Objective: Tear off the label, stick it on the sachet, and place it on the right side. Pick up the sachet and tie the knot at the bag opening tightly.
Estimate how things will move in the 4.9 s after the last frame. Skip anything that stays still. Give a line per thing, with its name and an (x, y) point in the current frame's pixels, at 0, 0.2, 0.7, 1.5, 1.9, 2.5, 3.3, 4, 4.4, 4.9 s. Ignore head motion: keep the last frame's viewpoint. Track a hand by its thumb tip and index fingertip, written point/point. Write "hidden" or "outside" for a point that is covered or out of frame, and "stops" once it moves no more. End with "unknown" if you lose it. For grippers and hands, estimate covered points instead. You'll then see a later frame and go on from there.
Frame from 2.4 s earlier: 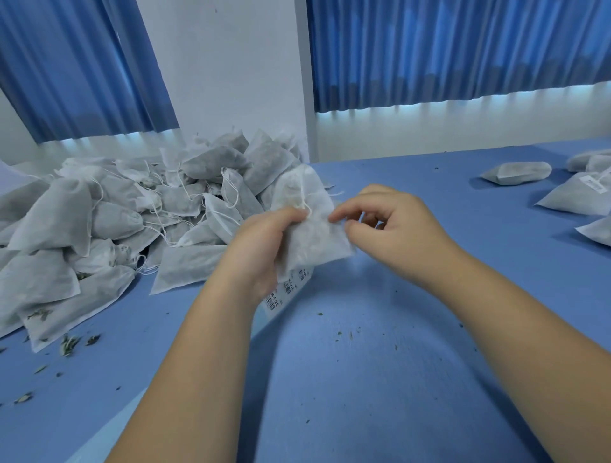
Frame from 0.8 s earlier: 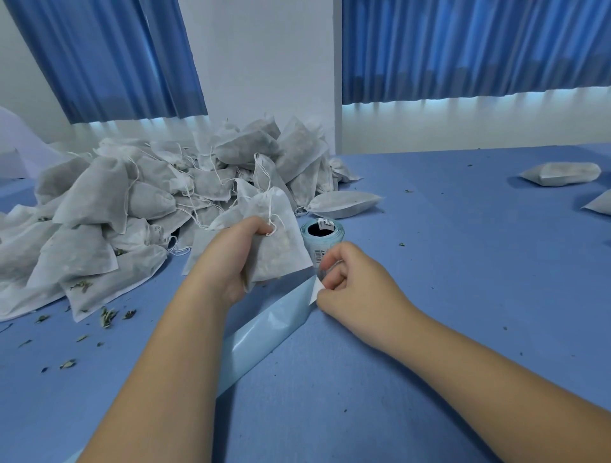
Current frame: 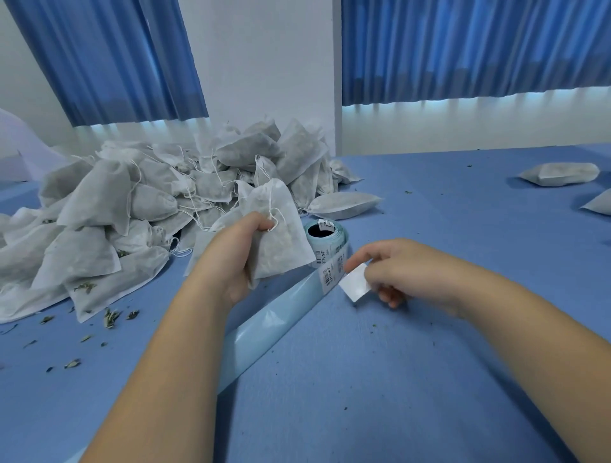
white drawstring sachet: (278, 232) (327, 237) (360, 279) (346, 255) (353, 260) (389, 260) outside stops
small white barcode label: (355, 283) (384, 221) (364, 207) (345, 235) (366, 235) (410, 234) hidden hidden hidden hidden
white drawstring sachet: (199, 252) (199, 252) (199, 252) (199, 252) (199, 252) (199, 252) (199, 252) (203, 242) (198, 253) (386, 248)
left hand: (277, 223)/(282, 218) (324, 228)/(336, 225) (362, 270)/(377, 260) (347, 230)/(361, 229) (348, 217)/(360, 238) (398, 234)/(401, 231) (477, 217)/(491, 217) (267, 220)/(266, 229) (258, 235)/(256, 234) (384, 165)/(396, 186)
right hand: (371, 281)/(342, 277) (397, 240)/(361, 216) (377, 217)/(365, 214) (385, 239)/(344, 233) (342, 248)/(345, 230) (404, 202)/(382, 231) (561, 229)/(558, 226) (377, 231)/(377, 233) (374, 235)/(371, 241) (420, 173)/(407, 173)

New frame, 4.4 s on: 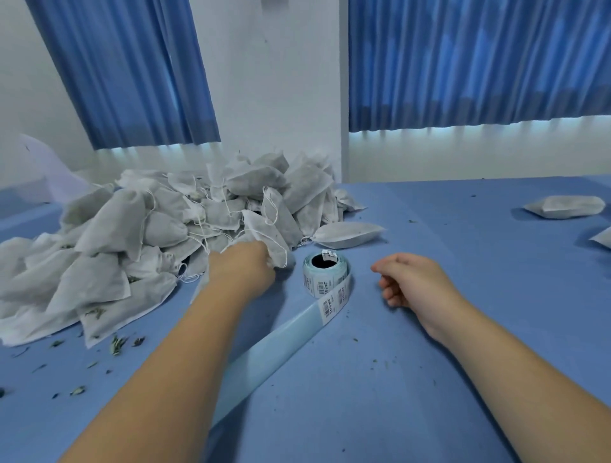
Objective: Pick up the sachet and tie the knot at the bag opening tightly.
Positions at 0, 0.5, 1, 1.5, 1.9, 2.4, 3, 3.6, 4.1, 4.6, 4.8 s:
white drawstring sachet: (204, 283) (364, 290) (336, 351) (360, 354) (383, 351) (371, 338) (374, 368) (376, 370) (376, 374) (360, 360) (361, 357)
left hand: (263, 264)/(261, 263) (383, 203)/(394, 225) (393, 285)/(401, 301) (412, 264)/(422, 280) (393, 234)/(417, 241) (398, 243)/(414, 246) (419, 274)/(418, 289) (423, 276)/(422, 297) (430, 287)/(432, 311) (441, 291)/(442, 304) (444, 290)/(433, 299)
right hand: (376, 267)/(372, 273) (418, 211)/(405, 211) (370, 267)/(403, 301) (404, 265)/(410, 281) (420, 250)/(415, 265) (418, 268)/(417, 284) (423, 275)/(427, 290) (423, 276)/(419, 286) (437, 296)/(428, 304) (444, 301)/(436, 310) (445, 304)/(437, 313)

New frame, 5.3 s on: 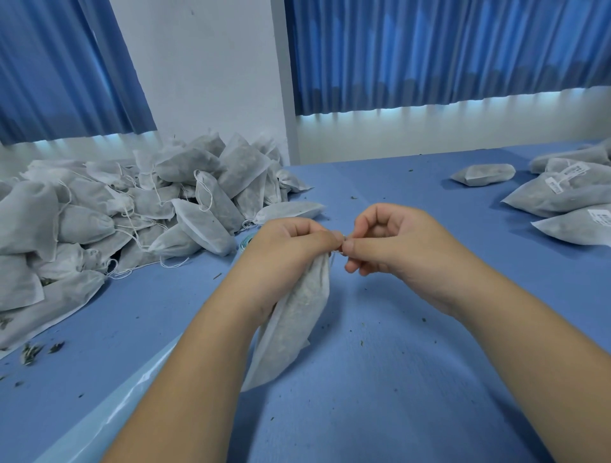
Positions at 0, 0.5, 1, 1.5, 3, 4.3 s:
white drawstring sachet: (291, 323) (295, 318) (294, 318) (300, 329) (305, 323) (300, 327)
left hand: (348, 234)/(345, 252) (339, 232)/(335, 250) (339, 232)/(340, 250) (339, 234)/(335, 258) (343, 227)/(348, 244) (349, 236)/(350, 255)
right hand: (340, 247)/(355, 240) (348, 242)/(338, 245) (348, 245)/(345, 249) (348, 243)/(347, 244) (341, 235)/(345, 248) (372, 209)/(386, 216)

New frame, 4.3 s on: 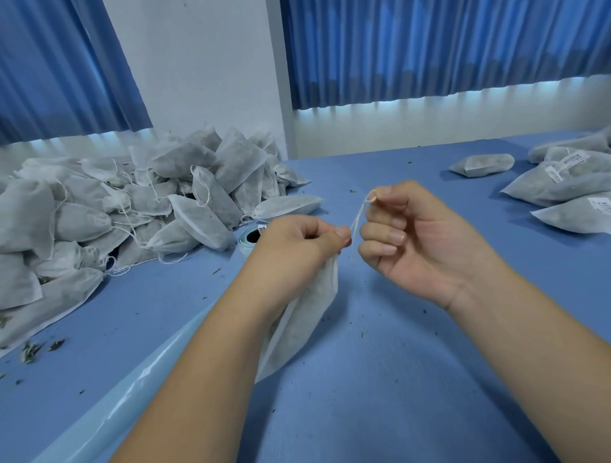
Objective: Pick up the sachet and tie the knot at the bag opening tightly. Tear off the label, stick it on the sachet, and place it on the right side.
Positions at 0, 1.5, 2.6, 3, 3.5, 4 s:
white drawstring sachet: (300, 320) (304, 286) (303, 286) (315, 267) (326, 275) (320, 258)
left hand: (348, 228)/(348, 247) (326, 247)/(308, 262) (327, 262)/(323, 238) (316, 231)/(308, 256) (319, 218)/(317, 240) (323, 228)/(340, 233)
right hand: (370, 200)/(384, 206) (391, 196)/(417, 201) (398, 202)/(421, 200) (398, 197)/(413, 199) (330, 255)/(341, 256) (337, 249)/(312, 238)

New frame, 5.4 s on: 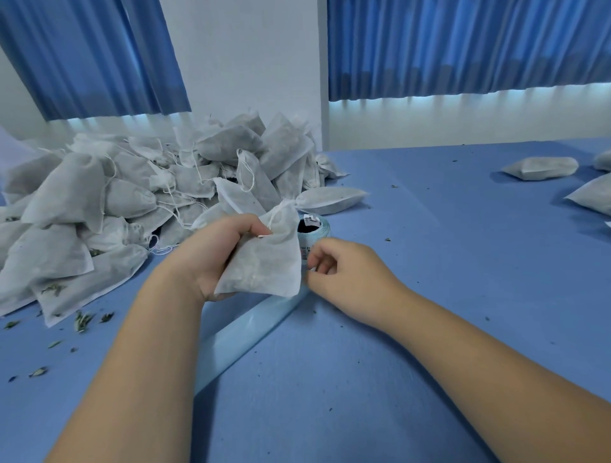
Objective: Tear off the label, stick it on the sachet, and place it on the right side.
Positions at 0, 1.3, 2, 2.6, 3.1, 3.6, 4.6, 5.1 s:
white drawstring sachet: (267, 258) (269, 278) (348, 264) (397, 297) (390, 289) (379, 280) (418, 273) (542, 181)
small white barcode label: hidden (334, 278) (423, 173) (410, 220) (396, 242) (384, 247) (413, 240) (483, 206)
left hand: (271, 240)/(287, 231) (270, 255)/(284, 253) (351, 241)/(363, 233) (406, 278)/(425, 269) (402, 264)/(422, 261) (400, 231)/(421, 237) (428, 244)/(422, 235) (421, 210)/(430, 212)
right hand: (307, 275)/(307, 272) (342, 269)/(310, 258) (429, 189)/(421, 179) (421, 227)/(416, 224) (426, 247)/(400, 244) (440, 254)/(387, 244) (423, 216)/(406, 244) (560, 189)/(547, 203)

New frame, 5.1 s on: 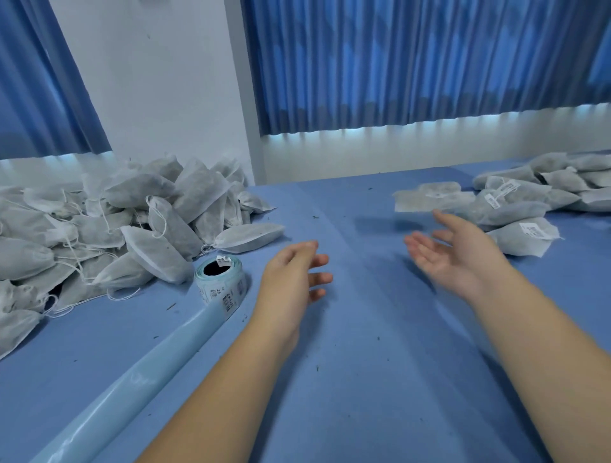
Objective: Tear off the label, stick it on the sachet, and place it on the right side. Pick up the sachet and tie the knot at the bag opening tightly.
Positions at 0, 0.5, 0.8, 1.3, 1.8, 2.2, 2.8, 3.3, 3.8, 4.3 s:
small white barcode label: (363, 236) (414, 204) stops
white drawstring sachet: (156, 254) (156, 254) (156, 254) (156, 234) (268, 267) (273, 312) (243, 314) (212, 337) (209, 351) (215, 346)
left hand: (313, 244)/(321, 245) (255, 239)/(264, 236) (164, 244)/(163, 246) (166, 256)/(164, 261) (238, 288)/(249, 291) (304, 279)/(293, 251) (260, 280)/(267, 294) (276, 264)/(266, 288) (264, 269)/(275, 287) (256, 253)/(270, 266)
right hand: (426, 214)/(422, 226) (309, 270)/(305, 275) (263, 271)/(255, 278) (266, 277)/(258, 287) (285, 224)/(271, 238) (259, 247)/(266, 263) (280, 225)/(267, 224) (264, 272)/(268, 289) (271, 256)/(274, 267) (262, 279)/(266, 292)

